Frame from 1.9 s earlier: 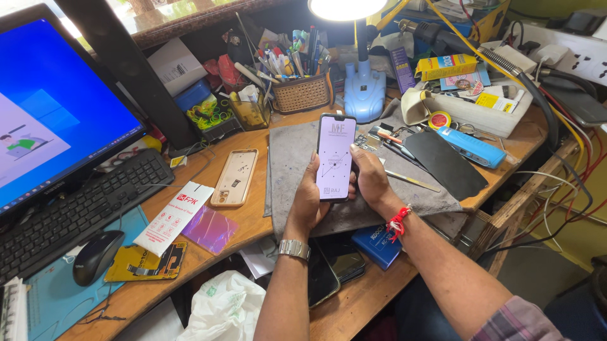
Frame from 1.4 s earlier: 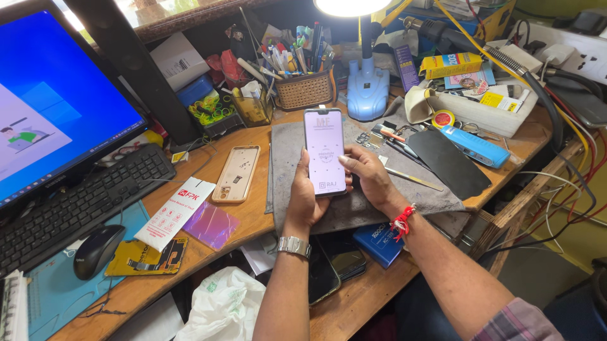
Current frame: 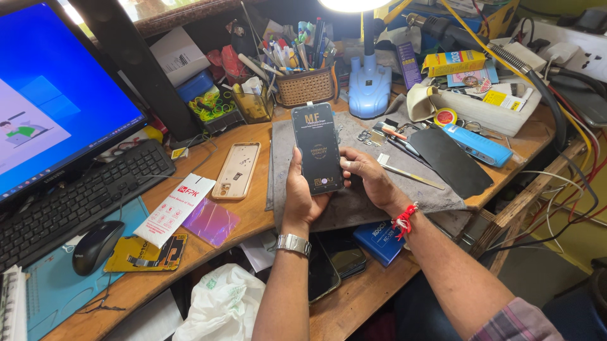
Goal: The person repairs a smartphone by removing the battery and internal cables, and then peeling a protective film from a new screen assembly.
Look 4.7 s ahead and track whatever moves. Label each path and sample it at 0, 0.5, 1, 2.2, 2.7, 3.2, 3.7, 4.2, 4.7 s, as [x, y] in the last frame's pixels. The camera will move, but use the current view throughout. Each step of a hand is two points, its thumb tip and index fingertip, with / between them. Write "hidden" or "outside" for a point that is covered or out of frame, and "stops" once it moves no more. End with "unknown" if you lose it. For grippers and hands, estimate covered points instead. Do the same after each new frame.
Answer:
right hand: [344, 160]/[326, 160] [323, 187]/[326, 156] [323, 186]/[324, 162] [325, 183]/[326, 156] [323, 183]/[326, 158] [323, 183]/[325, 157] [332, 168]/[324, 155] [324, 184]/[326, 159] [323, 184]/[327, 159]

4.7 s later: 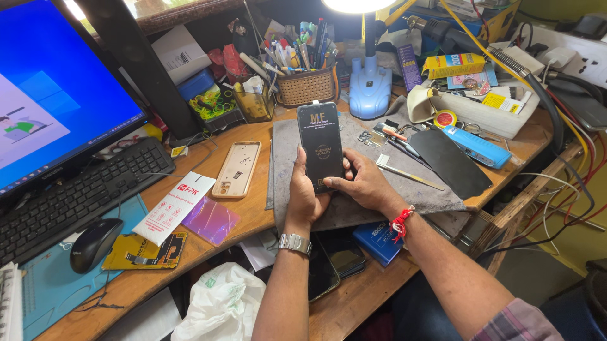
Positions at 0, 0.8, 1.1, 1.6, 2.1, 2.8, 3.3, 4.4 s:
right hand: [324, 183]/[328, 159] [324, 184]/[328, 159] [323, 184]/[327, 158] [323, 185]/[326, 159] [329, 180]/[325, 156] [324, 184]/[328, 155] [324, 184]/[328, 156] [338, 157]/[329, 146]

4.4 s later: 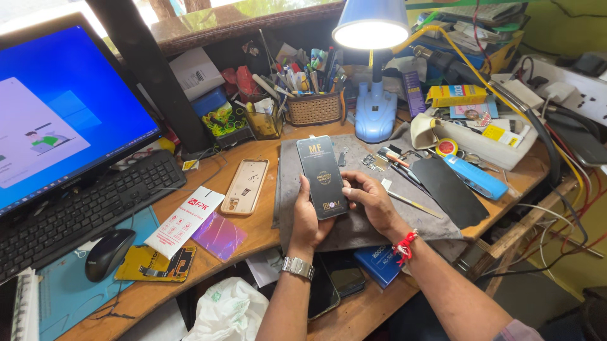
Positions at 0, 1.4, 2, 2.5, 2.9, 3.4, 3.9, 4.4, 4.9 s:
left hand: [299, 176]/[336, 175] [293, 170]/[330, 166] [290, 172]/[331, 169] [291, 171]/[330, 167] [292, 171]/[333, 168] [326, 184]/[323, 167] [311, 177]/[323, 165] [306, 176]/[328, 165] [305, 178]/[337, 176]
right hand: [345, 190]/[335, 177] [346, 182]/[334, 172] [348, 184]/[335, 172] [345, 186]/[333, 173] [346, 183]/[333, 170] [309, 158]/[323, 130] [317, 154]/[330, 127] [310, 141]/[324, 111] [302, 144]/[316, 116]

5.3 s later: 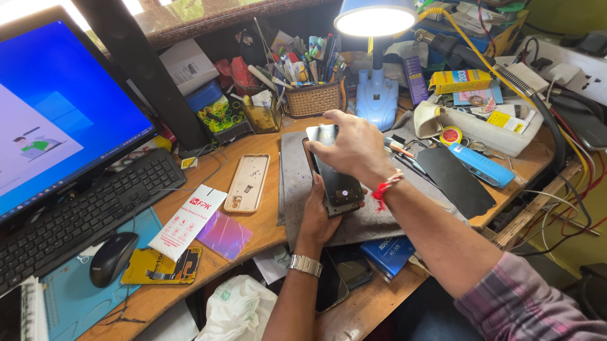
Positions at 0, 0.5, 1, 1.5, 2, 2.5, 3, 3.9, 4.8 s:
left hand: [316, 175]/[340, 170] [309, 176]/[340, 171] [309, 177]/[340, 170] [309, 177]/[339, 171] [310, 177]/[340, 172] [310, 177]/[338, 170] [304, 176]/[339, 167] stops
right hand: [310, 146]/[330, 117] [351, 185]/[341, 170] [341, 194]/[339, 168] [340, 195]/[339, 170] [341, 196]/[339, 170] [351, 179]/[347, 153] [352, 177]/[346, 154] [348, 191]/[340, 162] [338, 205]/[342, 167]

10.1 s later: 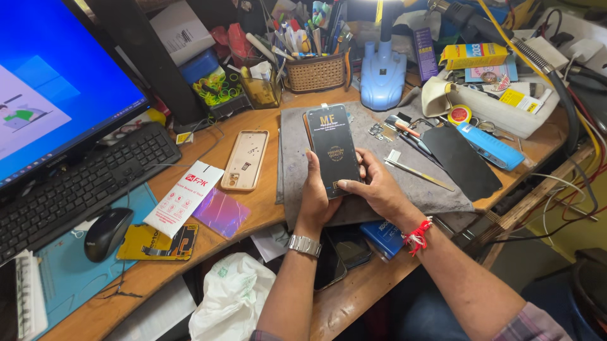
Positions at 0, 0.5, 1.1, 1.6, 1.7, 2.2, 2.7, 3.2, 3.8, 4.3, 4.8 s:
right hand: [340, 185]/[343, 152] [340, 184]/[343, 150] [346, 178]/[344, 151] [338, 184]/[343, 150] [339, 184]/[344, 151] [341, 181]/[342, 151] [340, 186]/[344, 152] [353, 172]/[344, 153] [340, 186]/[344, 151] stops

